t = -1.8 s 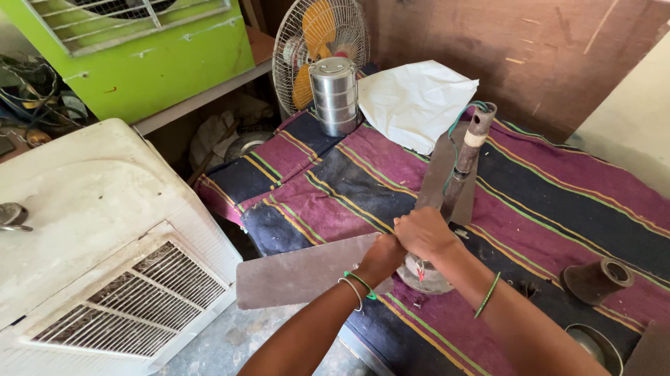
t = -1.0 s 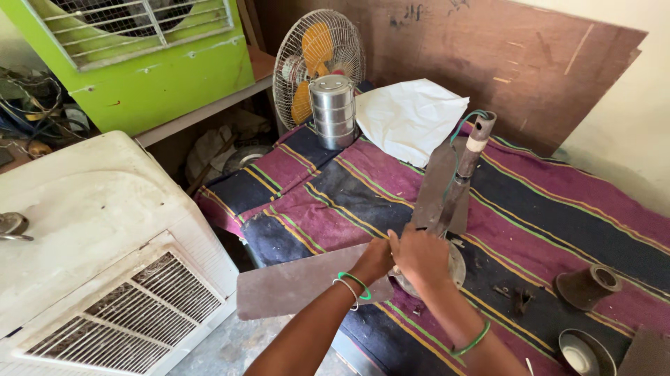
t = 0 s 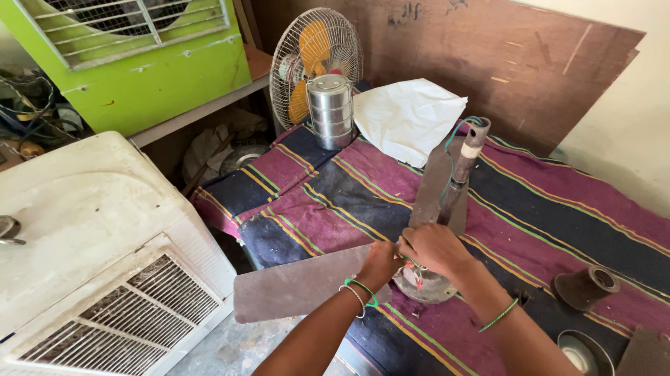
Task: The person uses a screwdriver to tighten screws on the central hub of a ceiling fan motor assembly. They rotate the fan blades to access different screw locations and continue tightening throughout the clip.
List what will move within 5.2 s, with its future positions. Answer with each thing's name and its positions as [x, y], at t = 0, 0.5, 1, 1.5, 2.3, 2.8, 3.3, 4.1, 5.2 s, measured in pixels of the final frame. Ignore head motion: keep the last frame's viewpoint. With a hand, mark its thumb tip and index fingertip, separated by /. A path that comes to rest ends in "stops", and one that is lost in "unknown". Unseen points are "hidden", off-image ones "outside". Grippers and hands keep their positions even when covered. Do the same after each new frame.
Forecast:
right hand: [402, 240]/[415, 243] [404, 225]/[411, 241] [401, 235]/[420, 248] [402, 229]/[414, 247] [398, 237]/[405, 237] [400, 228]/[412, 233] [404, 236]/[413, 230] [411, 251]/[413, 243] [421, 248]/[421, 234]

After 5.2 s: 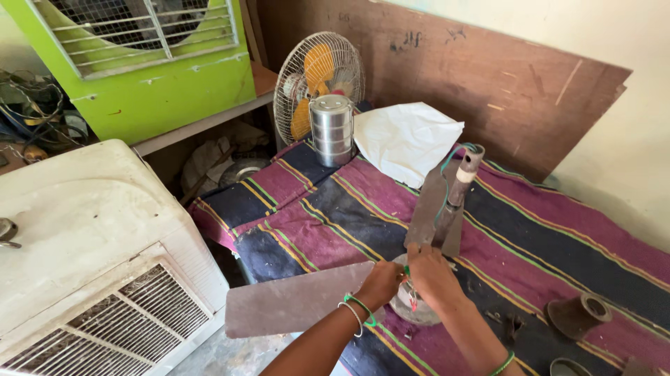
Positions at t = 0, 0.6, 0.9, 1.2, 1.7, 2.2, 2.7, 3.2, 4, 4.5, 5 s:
left hand: [403, 276]/[405, 275] [395, 273]/[396, 272] [396, 273]/[398, 272] [400, 275]/[400, 272] [403, 274]/[405, 271] [404, 269]/[407, 263] [414, 271]/[416, 268] [414, 271]/[416, 265] stops
right hand: [414, 268]/[415, 254] [399, 266]/[396, 251] [397, 261]/[400, 252] [398, 251]/[421, 258] [403, 249]/[416, 251] [406, 250]/[417, 252] [421, 261]/[432, 258] [416, 258]/[425, 255] [416, 264]/[417, 260] [414, 252]/[430, 260] [410, 252]/[425, 260]

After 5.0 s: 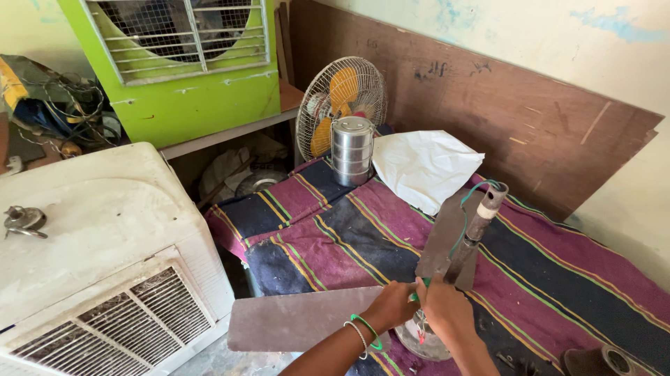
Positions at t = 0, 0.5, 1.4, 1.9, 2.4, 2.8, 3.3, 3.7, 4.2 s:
green-handled screwdriver: [418, 292] [416, 291] [418, 292] [423, 294] [416, 300] [412, 303] [414, 306] [419, 305] [419, 302]
right hand: [420, 282]/[434, 291] [418, 280]/[432, 290] [420, 281]/[432, 285] [425, 287]/[438, 289] [426, 292]/[427, 287] [422, 307]/[416, 286] [417, 289]/[433, 304] [422, 293]/[435, 296] [425, 296]/[432, 284]

